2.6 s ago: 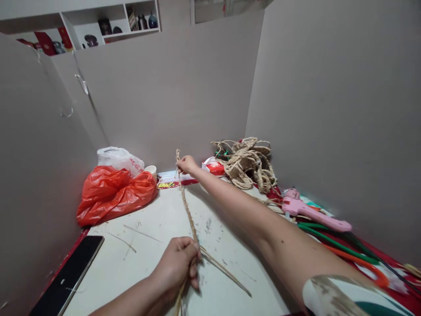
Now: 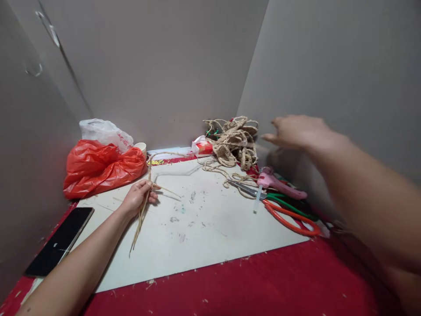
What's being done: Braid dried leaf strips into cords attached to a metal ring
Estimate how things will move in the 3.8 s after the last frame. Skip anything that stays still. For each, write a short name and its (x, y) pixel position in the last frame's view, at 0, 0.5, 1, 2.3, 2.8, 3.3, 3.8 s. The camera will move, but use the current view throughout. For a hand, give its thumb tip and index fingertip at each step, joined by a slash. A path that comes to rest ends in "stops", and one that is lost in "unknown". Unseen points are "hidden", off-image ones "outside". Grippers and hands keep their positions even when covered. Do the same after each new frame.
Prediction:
braided dried leaf cord: (149, 180) (162, 187) (166, 183) (164, 184) (164, 184) (169, 184) (171, 183)
left hand: (154, 183)/(156, 188) (163, 189)/(168, 191) (171, 190)/(175, 197) (169, 199)/(174, 198) (167, 197)/(172, 196) (169, 200)/(172, 201) (165, 195)/(168, 195)
right hand: (254, 124)/(269, 126) (168, 179)/(161, 177) (166, 175)/(167, 176) (168, 181)/(173, 184) (171, 182)/(166, 184) (170, 186)/(172, 188) (176, 179)/(180, 183)

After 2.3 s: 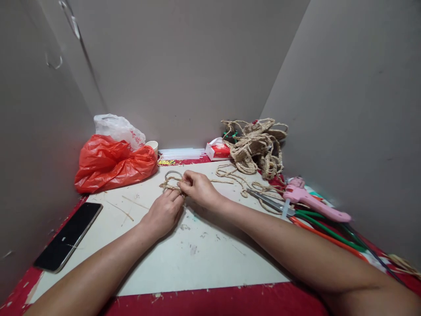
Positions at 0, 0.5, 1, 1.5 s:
metal ring: (173, 178) (173, 177) (177, 172) (178, 171)
right hand: (179, 184)/(185, 188) (183, 185)/(177, 187) (181, 190)/(184, 192) (188, 183)/(193, 187)

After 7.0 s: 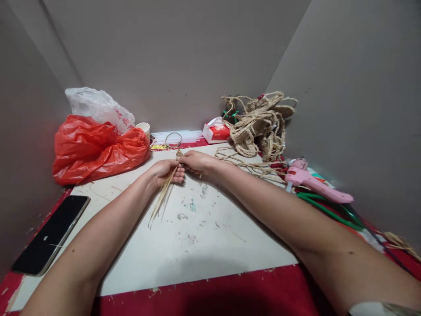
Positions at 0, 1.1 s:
left hand: (179, 165)/(184, 163) (182, 174)/(180, 172)

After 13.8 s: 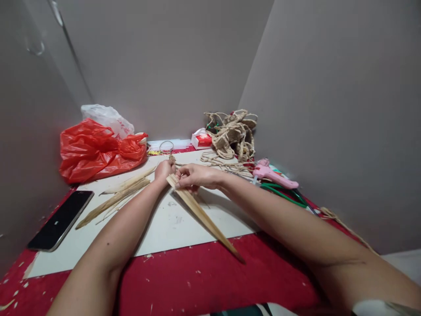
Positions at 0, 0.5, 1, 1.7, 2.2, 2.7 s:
wide dried leaf strip: (203, 216) (182, 211) (187, 206) (185, 217) (186, 217) (196, 210)
right hand: (176, 187)/(179, 182) (177, 178)/(182, 178) (179, 173)/(183, 173) (174, 174)/(177, 177) (176, 175)/(179, 177) (183, 163)/(185, 166)

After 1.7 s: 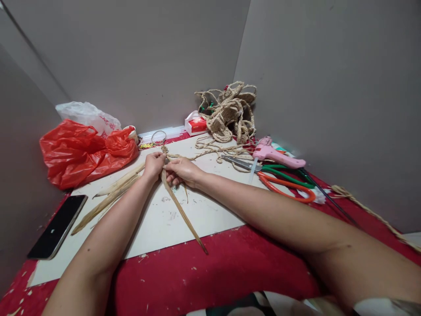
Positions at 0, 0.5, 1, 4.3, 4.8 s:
wide dried leaf strip: (182, 211) (183, 210) (192, 202) (90, 216) (90, 216)
right hand: (164, 169)/(166, 173) (166, 170)/(169, 172) (171, 156)/(173, 160) (159, 140)/(161, 145) (166, 152)/(171, 152)

